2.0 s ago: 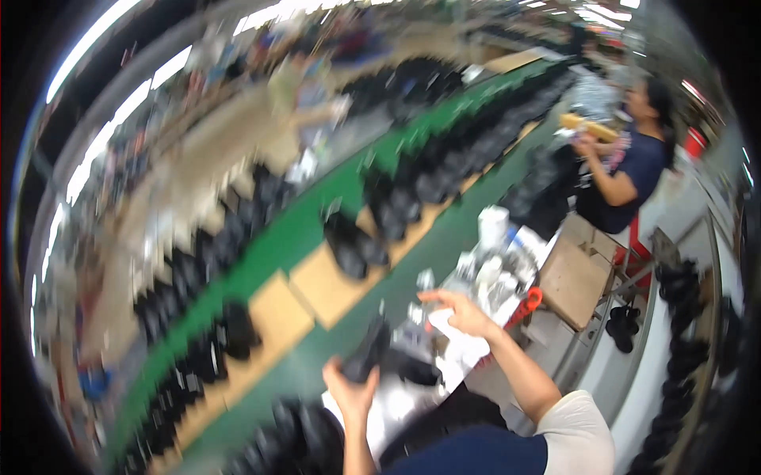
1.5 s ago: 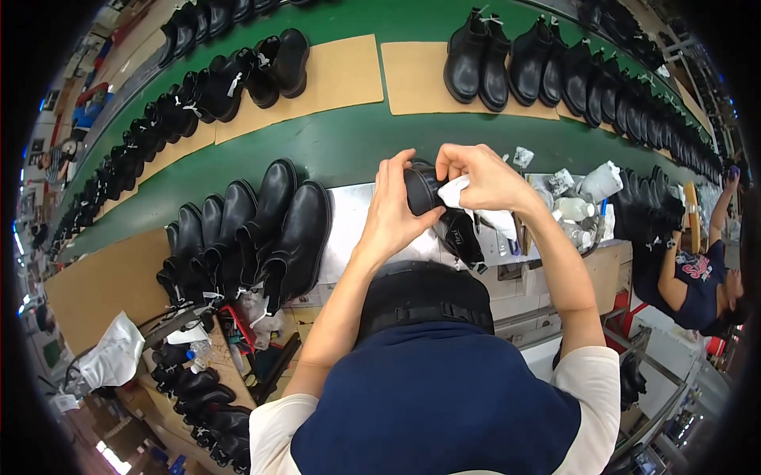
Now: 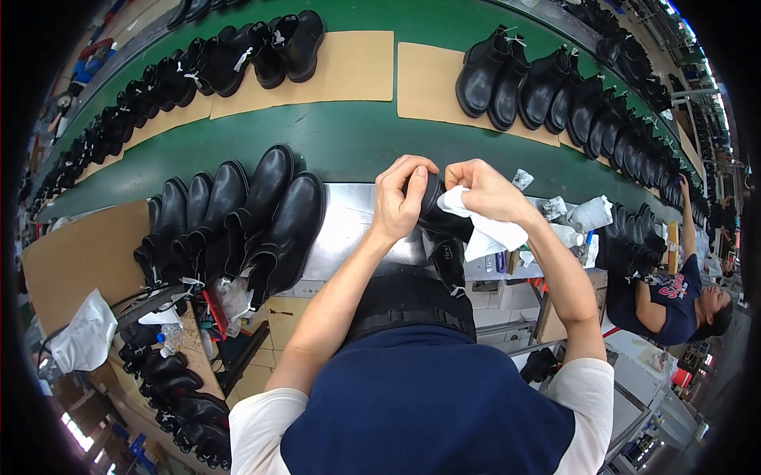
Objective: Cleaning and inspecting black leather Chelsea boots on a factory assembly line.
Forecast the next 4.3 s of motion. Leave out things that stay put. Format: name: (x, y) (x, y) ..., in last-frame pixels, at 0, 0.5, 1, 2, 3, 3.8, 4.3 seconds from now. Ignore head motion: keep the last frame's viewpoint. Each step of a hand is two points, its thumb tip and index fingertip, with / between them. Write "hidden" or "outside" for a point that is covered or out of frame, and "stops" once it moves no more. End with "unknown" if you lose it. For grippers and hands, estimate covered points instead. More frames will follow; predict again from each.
left hand: (424, 170)/(429, 172) (428, 172)/(434, 174) (433, 174)/(438, 175) (436, 179)/(441, 179) unknown
right hand: (454, 202)/(461, 200) (462, 202)/(464, 201) (466, 204)/(468, 203) (472, 202)/(471, 205) stops

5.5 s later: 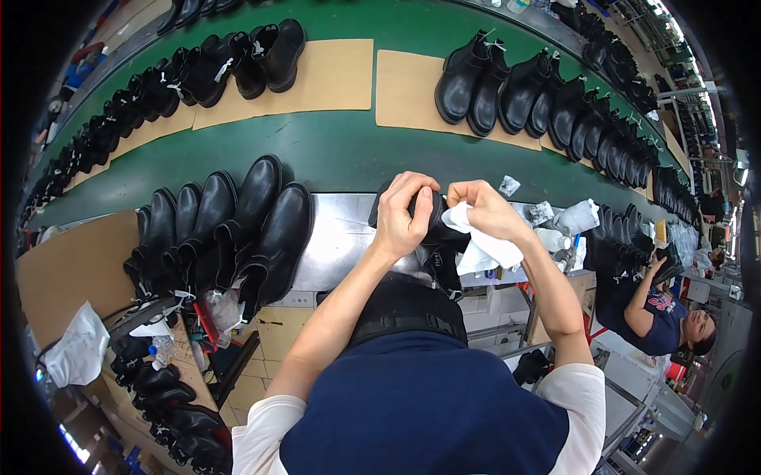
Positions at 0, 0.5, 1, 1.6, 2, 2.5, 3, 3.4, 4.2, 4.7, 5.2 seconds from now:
black leather Chelsea boot: (436, 223) (437, 225) (438, 227) (443, 218) (436, 235) (433, 225) (432, 227) (433, 229) (423, 218) (417, 212) (413, 198)
white wiping cloth: (482, 242) (483, 242) (483, 248) (482, 239) (463, 241) (458, 232) (455, 239) (455, 242) (471, 243) (463, 234) (468, 235)
right hand: (458, 216)/(458, 218) (460, 214)/(460, 214) (462, 221)/(460, 221) (466, 207)/(454, 201) (442, 209)/(438, 207) (437, 199)/(428, 189) (435, 210)/(431, 203) (437, 209)/(433, 203) (432, 205)/(426, 195) (440, 207)/(437, 203) (449, 206)/(445, 202)

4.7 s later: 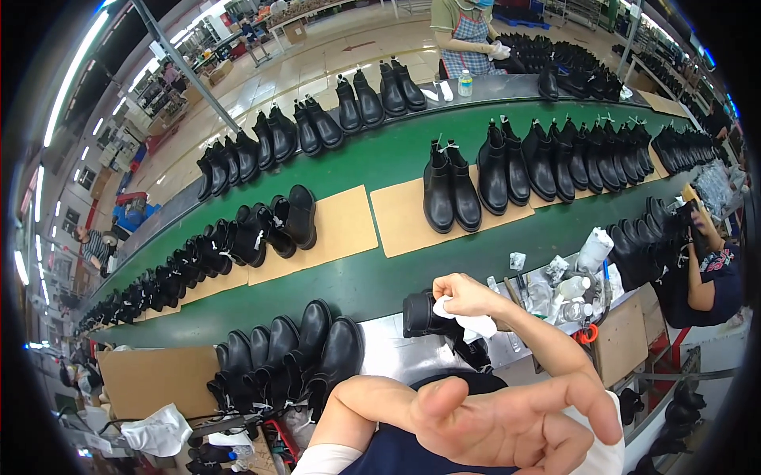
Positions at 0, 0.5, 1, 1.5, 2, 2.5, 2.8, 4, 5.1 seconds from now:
black leather Chelsea boot: (428, 316) (424, 306) (438, 321) (440, 320) (437, 318) (442, 317) (442, 319) (450, 328) (450, 323)
white wiping cloth: (471, 321) (468, 315) (416, 323) (412, 314) (416, 313) (423, 312) (423, 315) (468, 322) (442, 316)
left hand: (360, 357)/(615, 420) (395, 356)/(462, 326) (424, 308)/(431, 305) stops
right hand: (445, 307)/(443, 304) (454, 302)/(451, 301) (454, 317)/(455, 314) (454, 322)/(458, 313) (457, 317)/(456, 314) (458, 313)/(458, 309) (457, 317)/(457, 313) (456, 321)/(454, 321) (455, 315)/(455, 312)

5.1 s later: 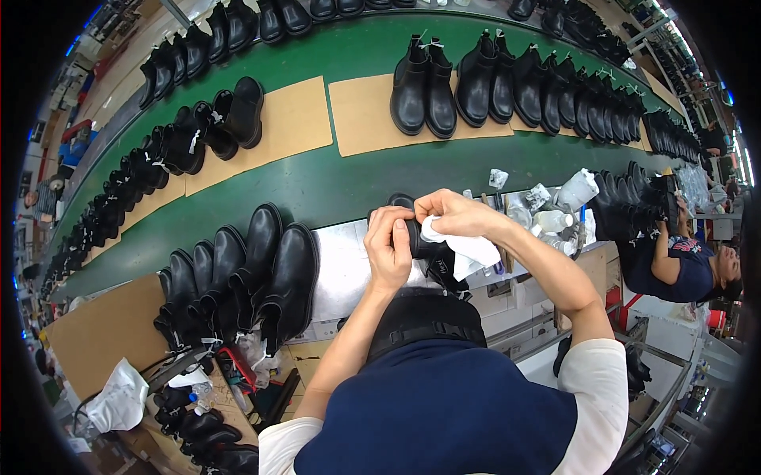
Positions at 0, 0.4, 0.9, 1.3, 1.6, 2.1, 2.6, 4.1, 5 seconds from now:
black leather Chelsea boot: (426, 241) (425, 238) (425, 233) (393, 215) (400, 207) (425, 217) (418, 210) (406, 205) (420, 215)
white wiping cloth: (467, 249) (467, 250) (473, 241) (506, 256) (470, 239) (490, 251) stops
thin wooden stick tool: hidden hidden hidden hidden (480, 201) (486, 209) (517, 208) (486, 202) hidden
right hand: (431, 232)/(431, 228) (434, 232)/(433, 229) (445, 216)/(442, 216) (492, 225)/(489, 219) (465, 227)/(475, 212) (475, 236)/(487, 228) (513, 203)/(509, 191) (521, 223)/(533, 221) (531, 227)/(533, 211)

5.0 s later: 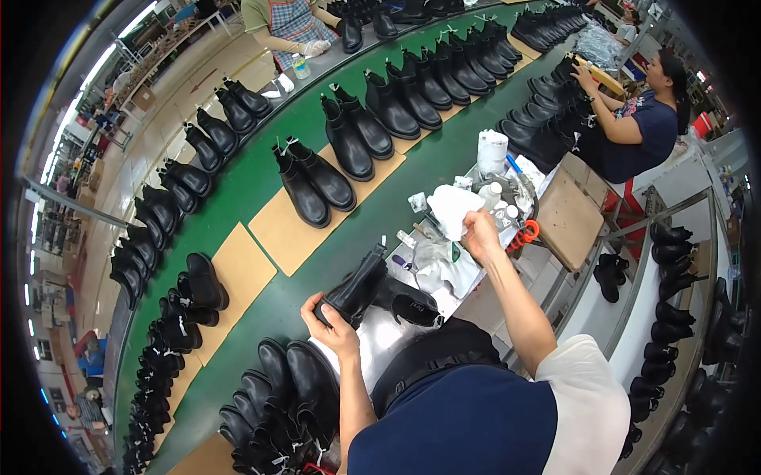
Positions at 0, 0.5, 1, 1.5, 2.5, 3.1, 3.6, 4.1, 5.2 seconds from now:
black leather Chelsea boot: (354, 290) (353, 293) (352, 294) (352, 296) (352, 307) (343, 302) (359, 311) (347, 302) (300, 308)
black leather Chelsea boot: (408, 304) (408, 304) (408, 304) (408, 304) (408, 304) (408, 304) (408, 304) (408, 304) (379, 257)
white wiping cloth: (452, 210) (486, 258) (492, 222) (458, 254) (379, 288) (379, 283) (371, 282) (387, 253) (465, 237)
small whitish plastic bottle: (489, 196) (489, 196) (482, 200) (474, 216) (482, 205) stops
right hand: (464, 222)/(457, 208) (495, 254)/(484, 250) (493, 208)/(496, 198) (462, 262)/(461, 231) (363, 294)/(351, 288) (366, 286)/(349, 284) (363, 292)/(350, 287) (376, 245)/(367, 247) (401, 274)/(387, 270)

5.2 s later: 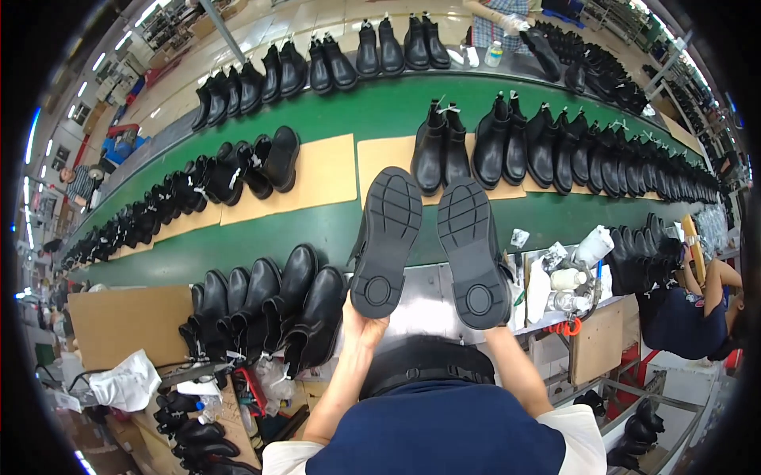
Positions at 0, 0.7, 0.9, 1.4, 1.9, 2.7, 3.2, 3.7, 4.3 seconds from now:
black leather Chelsea boot: (385, 242) (373, 279) (369, 284) (372, 276) (322, 149) (306, 154) stops
black leather Chelsea boot: (473, 253) (429, 278) (406, 280) (408, 277) (352, 156) (334, 151) stops
left hand: (355, 283)/(370, 273) (385, 322)/(364, 305) (395, 332)/(374, 308) (405, 306)/(394, 305) (328, 163)/(324, 165) (394, 221)/(400, 231) (408, 237)/(415, 244) (410, 241)/(429, 240) (414, 255)/(427, 250)
right hand: (474, 279)/(465, 267) (453, 290)/(442, 270) (424, 294)/(416, 275) (460, 289)/(451, 277) (452, 293)/(452, 281) (410, 217)/(412, 243) (420, 234)/(416, 260) (423, 243)/(422, 272) (428, 253)/(426, 282)

